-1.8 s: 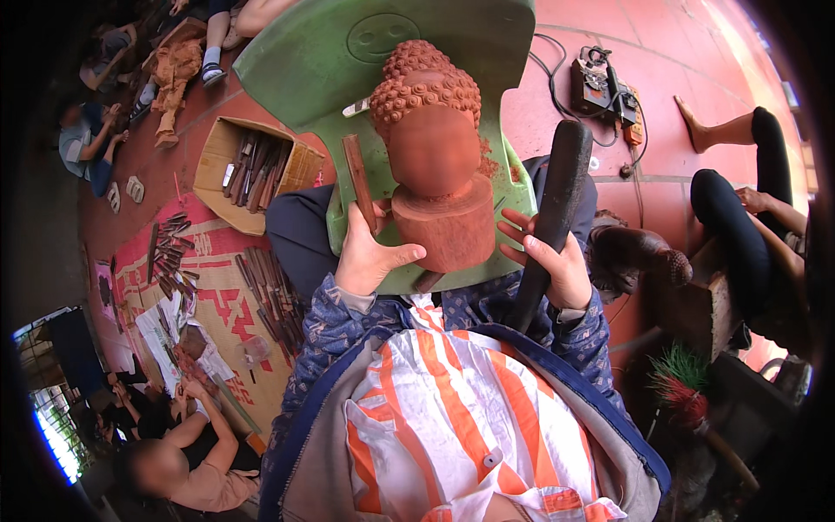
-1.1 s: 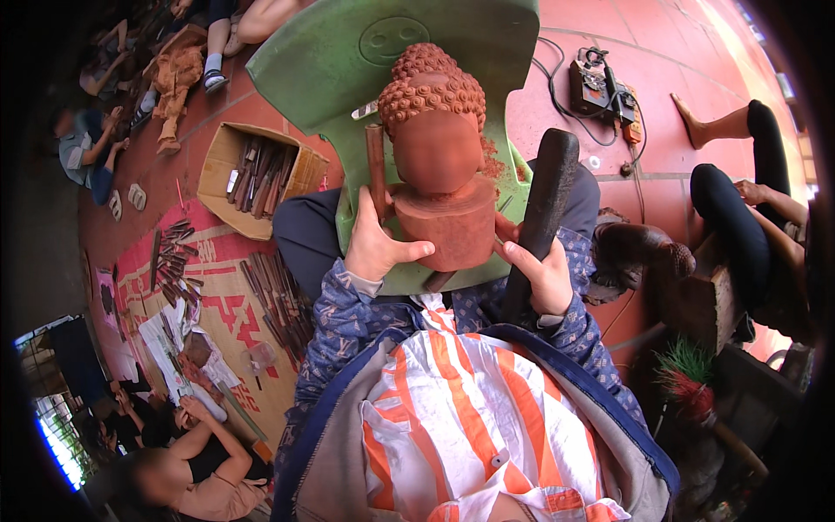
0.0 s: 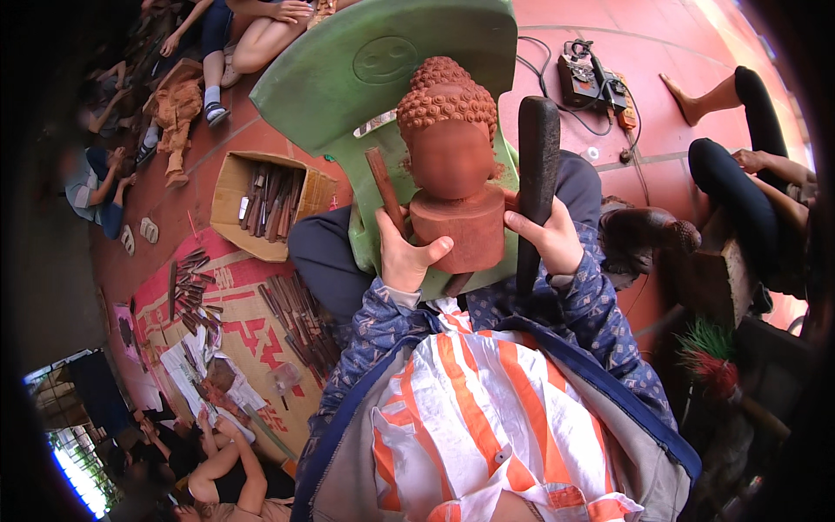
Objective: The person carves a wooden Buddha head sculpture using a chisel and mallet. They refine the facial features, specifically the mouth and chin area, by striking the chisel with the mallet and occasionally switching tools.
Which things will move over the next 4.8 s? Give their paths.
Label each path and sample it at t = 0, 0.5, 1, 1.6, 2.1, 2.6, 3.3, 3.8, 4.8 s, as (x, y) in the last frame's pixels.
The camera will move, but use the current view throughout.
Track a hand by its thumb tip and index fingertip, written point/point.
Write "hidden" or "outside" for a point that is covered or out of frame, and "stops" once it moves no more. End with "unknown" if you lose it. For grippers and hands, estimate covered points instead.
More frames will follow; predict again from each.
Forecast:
narrow chisel with brown wooden handle: (390, 206) (393, 211) (398, 210) (393, 215) (401, 211) (397, 212) (534, 333) (510, 295) (502, 287)
long dark wooden mallet: (535, 191) (538, 207) (533, 205) (564, 219) (543, 222) (541, 223) (697, 370) (616, 378) (601, 368)
tool with dark brown wooden handle: (455, 284) (502, 290) (510, 288) (484, 293) (484, 293) (484, 293) (484, 293) hidden hidden
left hand: (451, 239)/(406, 209) (443, 243)/(407, 208) (460, 242)/(411, 213) (451, 253)/(407, 217) (466, 254)/(410, 218) (453, 248)/(407, 218) (565, 380)/(589, 372) (557, 382)/(516, 340) (547, 344)/(502, 313)
right hand: (508, 218)/(511, 193) (520, 216)/(517, 203) (516, 216)/(515, 202) (546, 228)/(542, 214) (526, 241)/(520, 226) (525, 247)/(517, 223) (638, 310)/(663, 302) (613, 309)/(639, 320) (596, 297)/(618, 305)

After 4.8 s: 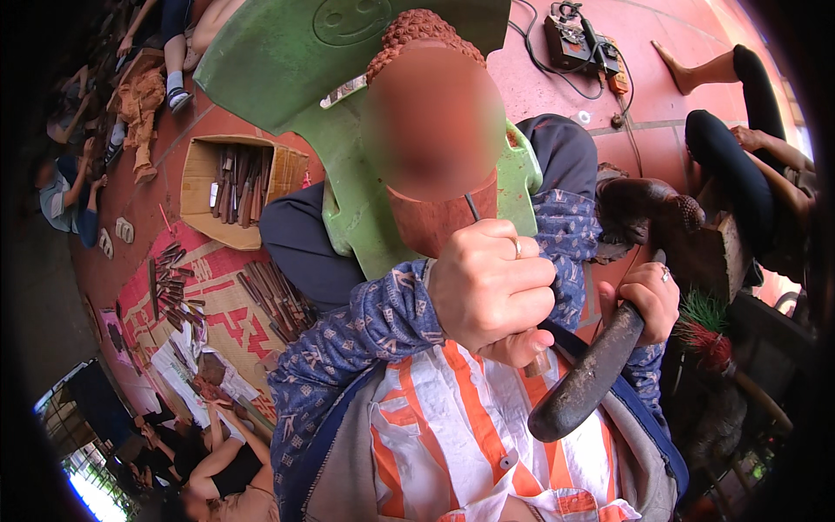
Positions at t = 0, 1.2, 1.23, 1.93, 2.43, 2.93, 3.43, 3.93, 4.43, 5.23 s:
narrow chisel with brown wooden handle: (501, 278) (523, 250) (524, 249) (530, 264) (515, 255) (506, 259) (510, 255) (517, 252) (521, 258) (525, 247)
long dark wooden mallet: (605, 356) (656, 332) (660, 337) (637, 336) (624, 333) (618, 342) (641, 349) (638, 332) (627, 335) (609, 330)
left hand: (555, 346)/(502, 306) (606, 297)/(539, 272) (605, 296)/(540, 271) (609, 334)/(545, 302) (589, 318)/(527, 292) (566, 326)/(516, 294) (575, 309)/(529, 285) (580, 298)/(532, 280) (594, 324)/(537, 301) unknown
right hand: (599, 279)/(623, 289) (640, 248)/(658, 264) (639, 249)/(657, 265) (628, 253)/(648, 269) (619, 251)/(636, 268) (638, 252)/(651, 278) (650, 249)/(665, 272) (648, 246)/(664, 264) (626, 251)/(646, 272) (619, 247)/(633, 271)

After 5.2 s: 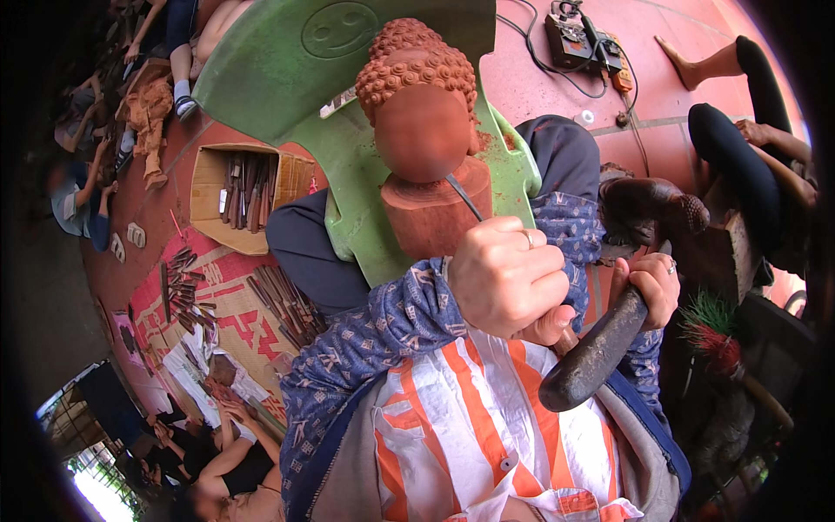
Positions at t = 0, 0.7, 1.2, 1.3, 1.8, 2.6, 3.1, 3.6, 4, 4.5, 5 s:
narrow chisel with brown wooden handle: (518, 255) (521, 245) (515, 249) (508, 253) (511, 265) (507, 260) (517, 251) (520, 250) (530, 294) (498, 360) (425, 358)
long dark wooden mallet: (608, 335) (636, 317) (617, 318) (622, 320) (626, 330) (619, 331) (635, 322) (650, 325) (645, 332) (581, 344) (562, 331)
right hand: (619, 252)/(634, 276) (613, 242)/(632, 257) (615, 246)/(631, 259) (615, 244)/(631, 261) (614, 248)/(631, 265) (618, 248)/(632, 267) (623, 242)/(638, 261) (631, 242)/(649, 258) (607, 257)/(632, 268) (542, 283)/(568, 276) (521, 288)/(551, 278)

